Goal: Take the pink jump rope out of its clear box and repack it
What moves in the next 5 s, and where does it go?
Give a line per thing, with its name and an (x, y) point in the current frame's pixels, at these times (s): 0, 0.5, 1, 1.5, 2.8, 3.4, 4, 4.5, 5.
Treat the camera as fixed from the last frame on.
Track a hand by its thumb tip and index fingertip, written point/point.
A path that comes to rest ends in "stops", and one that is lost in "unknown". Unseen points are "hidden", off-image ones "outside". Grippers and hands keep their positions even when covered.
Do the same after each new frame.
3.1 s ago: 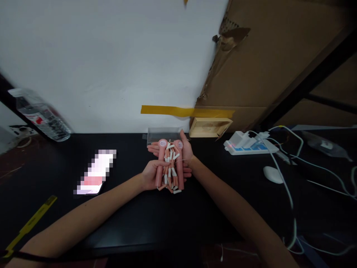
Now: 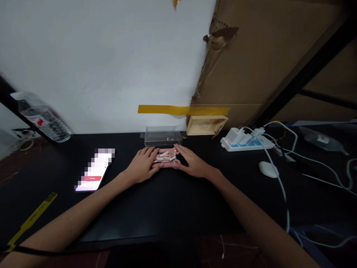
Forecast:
pink beaded jump rope: (165, 158) (167, 157) (167, 157) (167, 158) (170, 160) (179, 158) (181, 157) (184, 158) (186, 157)
clear plastic box: (163, 136) (163, 136) (163, 136) (163, 136) (163, 136) (163, 136) (163, 136) (159, 139) (153, 142)
left hand: (162, 164)/(162, 150) (164, 164)/(165, 150) (164, 165)/(162, 149) (162, 164)/(160, 147) (166, 168)/(165, 151) (165, 162)/(164, 147) (167, 155)/(164, 143) (159, 151)/(159, 141) (154, 147)/(153, 136)
right hand: (174, 165)/(172, 145) (176, 165)/(177, 145) (177, 167)/(177, 145) (176, 168)/(177, 146) (168, 172)/(166, 152) (185, 169)/(178, 152) (184, 167)/(178, 151) (189, 167)/(180, 150) (190, 166)/(182, 149)

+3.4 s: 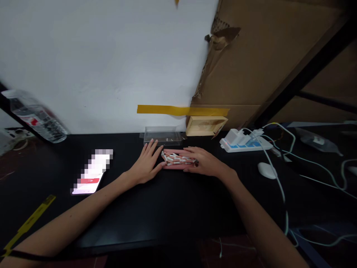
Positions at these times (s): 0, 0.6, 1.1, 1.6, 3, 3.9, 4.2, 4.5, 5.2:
pink beaded jump rope: (178, 159) (180, 158) (184, 159) (186, 158) (179, 156) (179, 157) (173, 156) (169, 156) (167, 156)
clear plastic box: (163, 136) (163, 136) (159, 140) (152, 143) (159, 155) stops
left hand: (165, 163)/(164, 148) (167, 156)/(163, 143) (158, 152)/(159, 142) (153, 148)/(153, 136) (165, 159)/(165, 147) stops
right hand: (185, 170)/(178, 153) (183, 168)/(177, 152) (189, 168)/(179, 151) (190, 167)/(182, 150) (181, 165)/(180, 144) (195, 164)/(191, 144) (186, 163)/(183, 145) (182, 164)/(181, 146) (181, 165)/(179, 148)

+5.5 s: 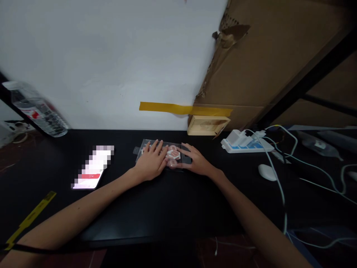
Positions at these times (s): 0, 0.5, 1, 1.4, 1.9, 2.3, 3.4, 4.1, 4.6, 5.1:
pink beaded jump rope: (164, 156) (163, 156) (163, 155) (163, 155) (163, 153) (162, 152) (162, 153) (170, 156) stops
clear plastic box: (160, 154) (161, 155) (162, 155) (161, 155) (162, 153) (161, 151) (161, 153) (170, 156) (173, 157) (173, 157)
right hand: (177, 166)/(176, 148) (178, 164)/(177, 149) (191, 148)/(187, 140) (182, 160)/(177, 150) (186, 153)/(185, 146) (185, 153)/(180, 148) (175, 167)/(177, 148) (185, 155)/(182, 146) (185, 159)/(182, 146) (185, 162)/(183, 146)

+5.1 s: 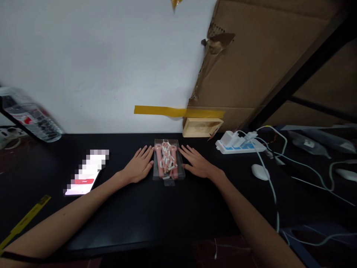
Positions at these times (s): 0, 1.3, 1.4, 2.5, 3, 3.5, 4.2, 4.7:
pink beaded jump rope: (167, 160) (167, 160) (167, 160) (165, 160) (160, 161) (160, 156) stops
clear plastic box: (168, 160) (168, 160) (168, 160) (165, 160) (160, 161) (159, 156) stops
left hand: (153, 162)/(154, 149) (154, 163)/(154, 150) (153, 162)/(154, 150) (155, 159)/(155, 152) (148, 149)/(152, 148) (163, 162)/(162, 147) stops
right hand: (181, 165)/(178, 148) (181, 169)/(179, 148) (181, 168)/(179, 148) (181, 161)/(181, 145) (181, 158)/(180, 155) (180, 165)/(178, 158) (178, 171)/(176, 153) (184, 166)/(180, 149)

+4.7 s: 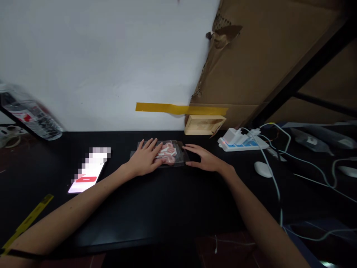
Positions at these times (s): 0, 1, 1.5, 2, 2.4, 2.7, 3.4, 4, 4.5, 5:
pink beaded jump rope: (161, 153) (162, 156) (162, 156) (162, 156) (168, 156) (176, 155) (174, 155) (177, 155) (182, 153) (189, 148)
clear plastic box: (160, 153) (160, 156) (160, 156) (160, 156) (160, 155) (159, 155) (158, 155) (158, 154) (158, 154) (159, 144)
right hand: (187, 163)/(182, 147) (179, 156)/(177, 155) (178, 156)/(176, 156) (178, 156)/(176, 156) (184, 155)/(183, 156) (193, 154)/(193, 154) (182, 166)/(177, 146) (184, 164)/(178, 148) (184, 164)/(181, 144) (188, 157)/(187, 143)

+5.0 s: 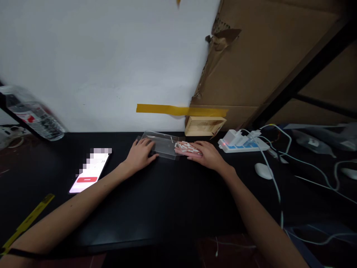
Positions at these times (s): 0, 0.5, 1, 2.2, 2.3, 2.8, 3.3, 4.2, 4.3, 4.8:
pink beaded jump rope: (189, 149) (192, 151) (172, 159) (168, 158) (168, 158) (168, 159) (168, 159) (169, 158) (169, 158) (170, 154)
clear plastic box: (159, 145) (156, 137) (163, 135) stops
left hand: (158, 154)/(156, 144) (144, 146)/(151, 144) (154, 147)/(159, 141) (164, 168)/(162, 149) (163, 167)/(162, 148) (163, 169)/(166, 150) (165, 171)/(165, 149) (171, 169)/(169, 149) (171, 168)/(168, 148) (171, 165)/(169, 146)
right hand: (188, 159)/(188, 145) (193, 161)/(193, 147) (172, 171)/(170, 152) (179, 172)/(178, 145) (180, 171)/(178, 146) unknown

